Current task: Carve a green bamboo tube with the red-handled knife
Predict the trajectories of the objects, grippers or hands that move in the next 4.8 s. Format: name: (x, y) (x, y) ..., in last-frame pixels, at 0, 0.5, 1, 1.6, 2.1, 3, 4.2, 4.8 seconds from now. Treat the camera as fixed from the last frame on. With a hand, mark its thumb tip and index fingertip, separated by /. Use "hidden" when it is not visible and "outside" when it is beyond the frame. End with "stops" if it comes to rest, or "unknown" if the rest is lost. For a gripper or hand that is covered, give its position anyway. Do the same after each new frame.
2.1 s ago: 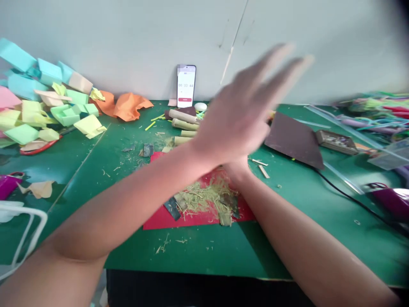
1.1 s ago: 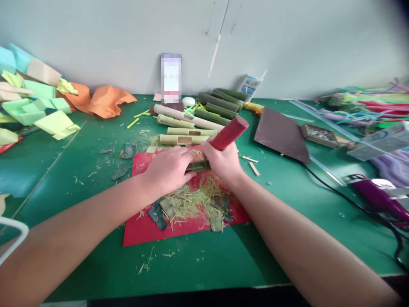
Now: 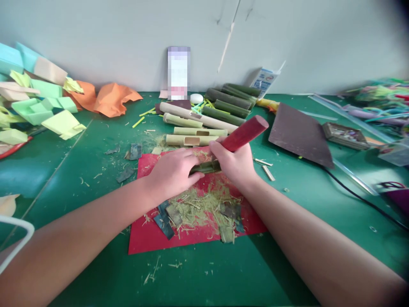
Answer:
red-handled carving knife: (236, 141) (239, 139) (228, 146) (235, 139) (238, 137) (246, 136) (235, 146) (231, 151)
green bamboo tube: (206, 168) (207, 165) (205, 163) (206, 162) (206, 162) (211, 165) (205, 178) (205, 178)
left hand: (200, 172)/(203, 163) (201, 168)/(199, 163) (198, 168)/(196, 164) (199, 168)/(197, 163) (199, 167)/(199, 161) (196, 165)/(201, 157) (187, 166)/(199, 164) (187, 166)/(198, 164)
right hand: (212, 144)/(216, 154) (213, 144)/(219, 154) (207, 146)/(216, 155) (212, 142)/(216, 152) (212, 143)/(216, 153) (216, 142)/(220, 134) (203, 151)/(212, 156) (203, 159)/(210, 162)

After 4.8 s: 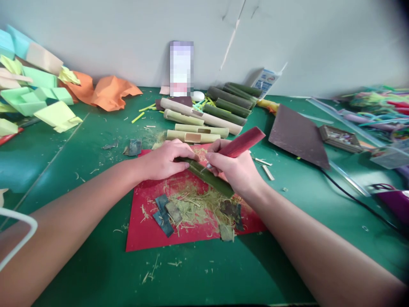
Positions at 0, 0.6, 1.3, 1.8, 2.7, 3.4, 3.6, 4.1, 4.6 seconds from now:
red-handled carving knife: (235, 148) (235, 148) (234, 150) (243, 149) (236, 152) (244, 150) (239, 152) (238, 152) (249, 148)
green bamboo tube: (206, 176) (207, 176) (206, 176) (206, 178) (205, 178) (206, 179) (205, 178) (205, 179) (204, 167)
left hand: (188, 163)/(199, 162) (189, 164)/(199, 163) (196, 172)/(201, 166) (195, 175)/(201, 166) (195, 175)/(201, 168) (194, 174)/(202, 166) (194, 175)/(202, 167) (194, 174)/(201, 166) (194, 168)/(198, 159)
right hand: (205, 156)/(213, 160) (208, 157)/(213, 163) (205, 162)/(207, 166) (211, 154)/(213, 159) (207, 160)/(210, 166) (212, 155)/(215, 160) (209, 159)/(210, 164) (210, 157)/(211, 162) (216, 150)/(219, 152)

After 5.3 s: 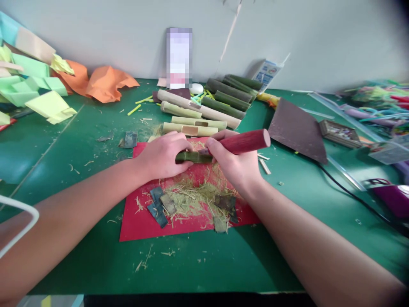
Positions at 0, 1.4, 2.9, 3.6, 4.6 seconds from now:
red-handled carving knife: (235, 145) (221, 159) (221, 155) (216, 174) (212, 177)
right hand: (207, 140)/(210, 147) (199, 154)/(197, 153) (200, 156)/(210, 137) (219, 177)/(208, 162) (212, 179)/(205, 163)

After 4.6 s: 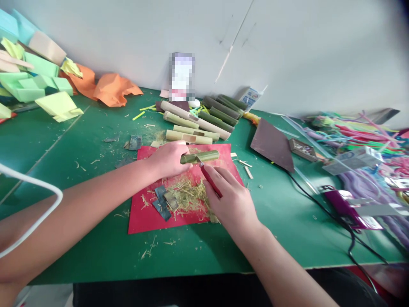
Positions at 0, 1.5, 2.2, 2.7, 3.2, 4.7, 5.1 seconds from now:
red-handled carving knife: (208, 178) (214, 156) (243, 128) (238, 138) (247, 140) (220, 154) (223, 154)
green bamboo tube: (200, 157) (199, 159) (200, 158) (201, 158) (201, 158) (199, 165) (199, 165)
right hand: (209, 179)/(203, 166) (217, 158)/(212, 156) (259, 118)/(255, 116) (251, 126)/(235, 127) (225, 132)/(228, 136) (198, 163)/(197, 153) (200, 159)/(204, 155)

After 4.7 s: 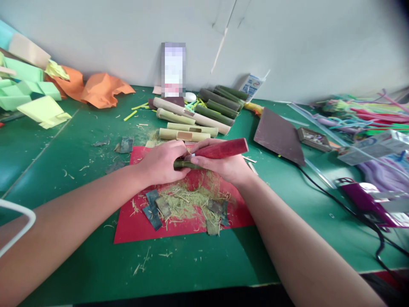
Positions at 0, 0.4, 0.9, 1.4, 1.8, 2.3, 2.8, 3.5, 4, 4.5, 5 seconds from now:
red-handled carving knife: (216, 152) (220, 151) (229, 148) (232, 145) (235, 143) (235, 144) (231, 147) (220, 141) (212, 139) stops
right hand: (191, 163)/(191, 152) (194, 158)/(199, 153) (201, 155)/(207, 153) (204, 151)/(208, 151) (208, 150)/(212, 150) (208, 149)/(211, 150) (199, 144)/(204, 152) (199, 145)/(204, 152) (192, 143)/(203, 151) stops

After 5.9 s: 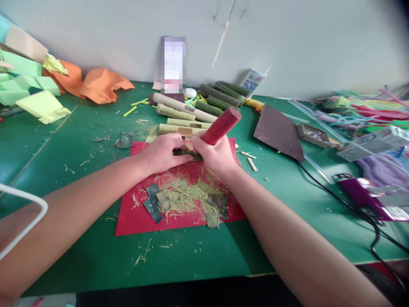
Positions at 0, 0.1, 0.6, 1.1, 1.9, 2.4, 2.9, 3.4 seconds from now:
red-handled carving knife: (215, 133) (216, 132) (217, 132) (218, 132) (210, 137) (223, 135) (234, 140) (225, 145)
left hand: (191, 157)/(186, 155) (191, 157)/(188, 154) (191, 158)/(188, 154) (190, 160)/(187, 155) (190, 161)/(190, 155) (190, 162)/(189, 155) (189, 162)/(191, 151) (185, 158)/(195, 150)
right hand: (194, 140)/(203, 146) (194, 137)/(201, 145) (194, 140)/(203, 148) (194, 139)/(205, 147) (190, 138)/(198, 146) (196, 135)/(203, 148) (205, 133)/(205, 141) (199, 138)/(200, 146)

